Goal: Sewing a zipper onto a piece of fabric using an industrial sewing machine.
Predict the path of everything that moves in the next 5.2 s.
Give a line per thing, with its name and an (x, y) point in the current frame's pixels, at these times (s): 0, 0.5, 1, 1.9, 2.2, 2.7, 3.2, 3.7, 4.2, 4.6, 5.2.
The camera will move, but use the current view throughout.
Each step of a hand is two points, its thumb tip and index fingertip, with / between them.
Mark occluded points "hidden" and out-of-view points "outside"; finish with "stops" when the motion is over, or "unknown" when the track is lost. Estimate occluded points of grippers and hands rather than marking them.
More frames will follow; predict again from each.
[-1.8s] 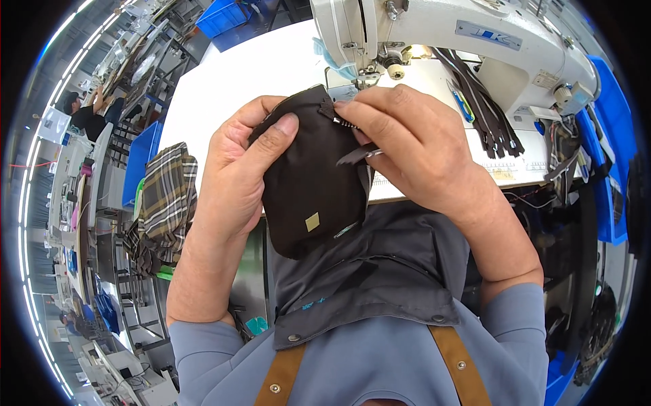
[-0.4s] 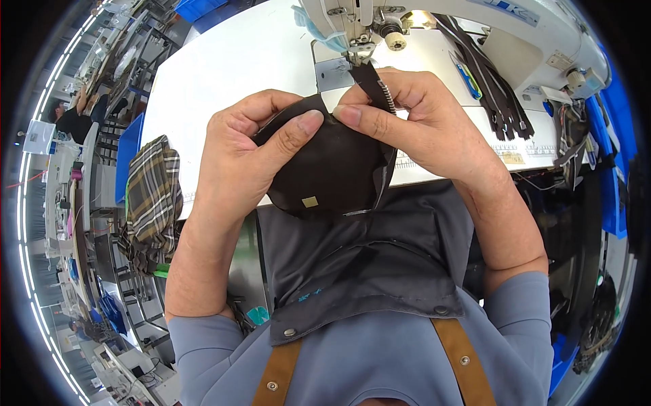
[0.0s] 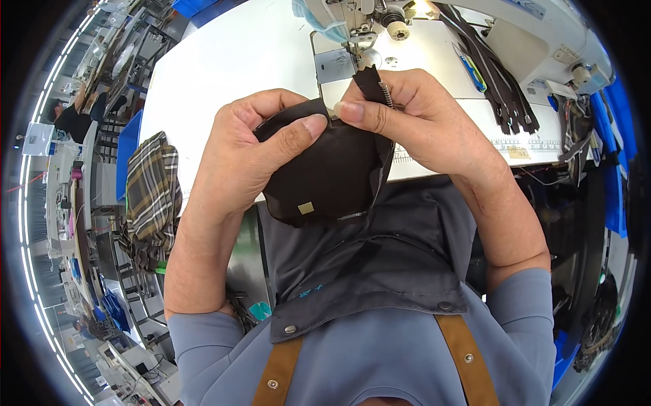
dark brown pouch panel with zipper and gold label: (325, 170) (324, 172) (322, 174) (317, 162) (284, 126) (327, 165) (342, 170) (347, 165) (328, 170) (349, 171) (346, 168)
left hand: (321, 121)/(320, 120) (323, 136)/(323, 122) (322, 136)/(324, 121) (291, 101)/(303, 103) (180, 97)/(196, 86) (297, 166)/(271, 133) (326, 125)/(326, 120) (318, 137)/(314, 131) (318, 121)/(321, 126) (324, 135)/(326, 136) (326, 131)/(332, 146)
right hand: (336, 110)/(343, 124) (335, 112)/(341, 127) (343, 136)/(341, 133) (344, 133)/(336, 101) (355, 143)/(353, 94) (348, 116)/(333, 81) (353, 139)/(349, 132) (348, 129)/(341, 127) (352, 148)/(339, 136) (355, 143)/(350, 126) (351, 143)/(348, 131)

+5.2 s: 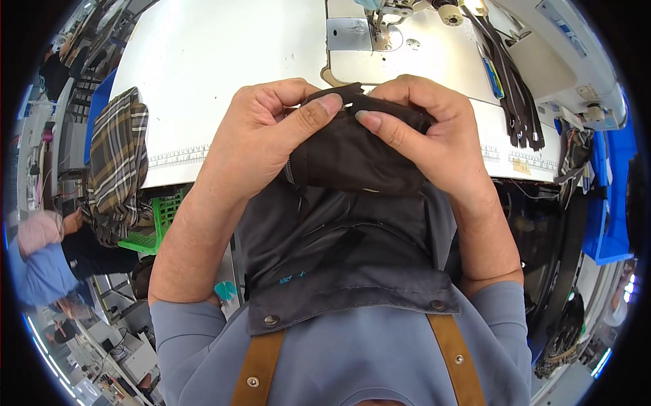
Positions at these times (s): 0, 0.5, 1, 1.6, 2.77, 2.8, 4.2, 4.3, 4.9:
dark brown pouch panel with zipper and gold label: (354, 152) (361, 157) (363, 158) (366, 158) (372, 160) (372, 161) (368, 156) (368, 156) (361, 152)
left hand: (339, 104)/(339, 123) (344, 113)/(337, 127) (350, 140)/(340, 135) (344, 161)/(326, 151) (359, 159)/(341, 152) (360, 159)/(341, 152) (352, 125)/(344, 141) (354, 124)/(345, 140) (353, 120)/(347, 133)
right hand: (365, 124)/(362, 109) (366, 121)/(369, 110) (361, 125)/(365, 124) (363, 122)/(367, 124) (358, 129)/(359, 128) (358, 128)/(361, 129) (363, 124)/(370, 128) (364, 123)/(370, 121) (379, 140)/(380, 133)

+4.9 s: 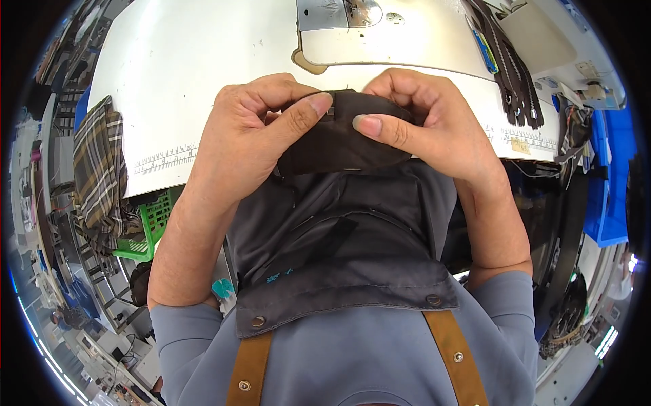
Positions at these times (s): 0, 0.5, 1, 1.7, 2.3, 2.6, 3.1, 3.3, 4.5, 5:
dark brown pouch panel with zipper and gold label: (341, 140) (344, 138) (346, 138) (356, 144) (361, 147) (362, 144) (360, 144) (360, 145) (362, 165) (374, 157)
left hand: (329, 104)/(324, 120) (331, 102)/(323, 122) (329, 103)/(325, 122) (337, 140)/(324, 135) (344, 153)/(325, 146) (343, 151)/(326, 142) (342, 141)/(324, 138) (348, 136)/(328, 137) (329, 122)/(326, 129) (344, 137)/(334, 125)
right hand: (359, 125)/(362, 117) (361, 118)/(373, 122) (346, 110)/(348, 109) (332, 111)/(343, 118) (333, 107)/(343, 119) (333, 102)/(343, 118) (335, 103)/(354, 125) (334, 102)/(351, 122) (349, 118)/(349, 114) (358, 113)/(358, 108)

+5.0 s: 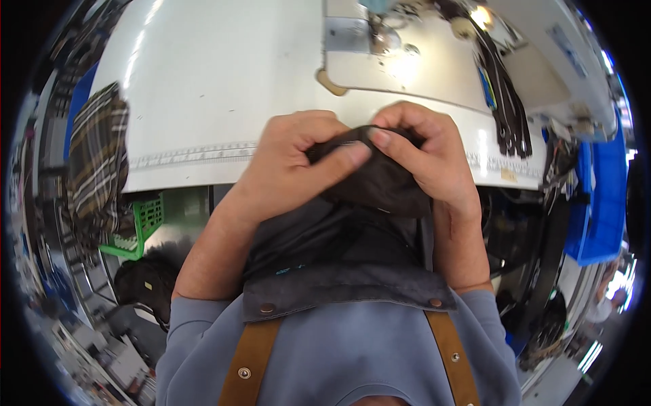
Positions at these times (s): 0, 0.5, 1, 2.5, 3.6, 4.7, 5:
dark brown pouch panel with zipper and gold label: (374, 178) (437, 137) (83, 315) (145, 283) (151, 307) stops
plaid fabric piece: (99, 150) (99, 150) (99, 150) (99, 150) (103, 136) (288, 79) (286, 85)
left hand: (360, 159)/(351, 147) (340, 228)/(342, 187) (92, 299)/(81, 290) (150, 263)/(123, 271) (100, 196)/(96, 173) (308, 162)/(325, 138) (326, 170)/(328, 124)
right hand: (375, 138)/(374, 134) (524, 107)/(520, 94) (392, 96)/(387, 85) (355, 139)/(357, 135) (457, 143)/(459, 135) (492, 48)/(493, 41) (534, 82)/(533, 73)

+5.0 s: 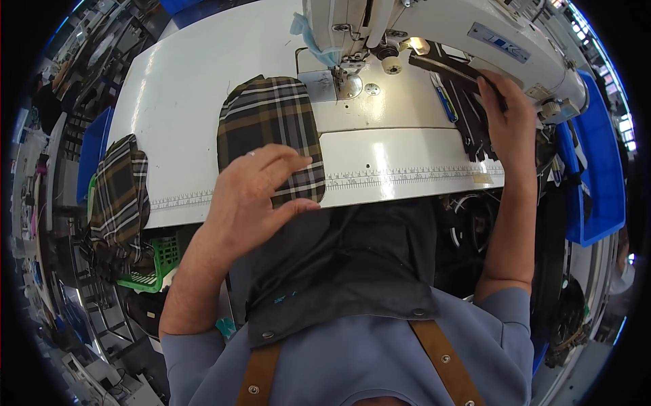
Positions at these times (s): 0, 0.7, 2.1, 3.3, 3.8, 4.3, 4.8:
plaid fabric piece: (270, 137) (276, 170) (276, 170) (312, 193) (309, 187) (314, 186) (320, 185)
dark brown zipper with metal teeth: (463, 73) (376, 154) (365, 171) (374, 151) (379, 158) (378, 155) (386, 154)
left hand: (309, 201)/(305, 163) (312, 117)/(303, 80) (331, 148)/(324, 142) (327, 163)/(315, 154) (331, 159)/(322, 150) (331, 158)/(321, 150) (332, 155)/(321, 126)
right hand: (481, 82)/(480, 73) (400, 157)/(387, 156) (355, 153)/(355, 157) (356, 145)/(355, 145) (352, 160)/(350, 151) (355, 154)/(353, 150) (354, 156)/(361, 154)

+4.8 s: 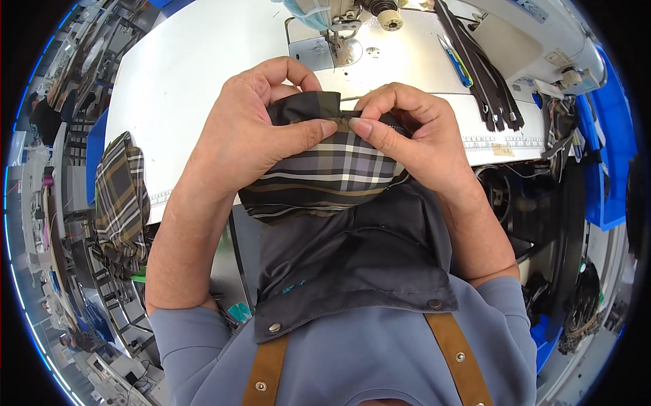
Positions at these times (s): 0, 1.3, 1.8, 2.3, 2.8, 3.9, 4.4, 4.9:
plaid fabric piece: (320, 162) (320, 164) (306, 161) (270, 151) (265, 146) (252, 114) (252, 107) (249, 71)
dark brown zipper with metal teeth: (392, 124) (399, 124) (397, 155) (370, 151) (356, 154) (340, 178) (339, 170) (337, 144)
left hand: (328, 130)/(314, 98) (330, 135)/(322, 124) (326, 100)/(317, 91) (315, 94)/(311, 86) (307, 92)/(306, 69) (306, 146)/(325, 97) (304, 141)/(323, 93) (305, 93)/(326, 54)
right hand: (354, 129)/(363, 126) (353, 129)/(366, 129) (346, 95)/(352, 88) (343, 101)/(333, 93) (352, 117)/(331, 106) (349, 169)/(330, 140) (345, 156)/(340, 139) (346, 104)/(344, 94)

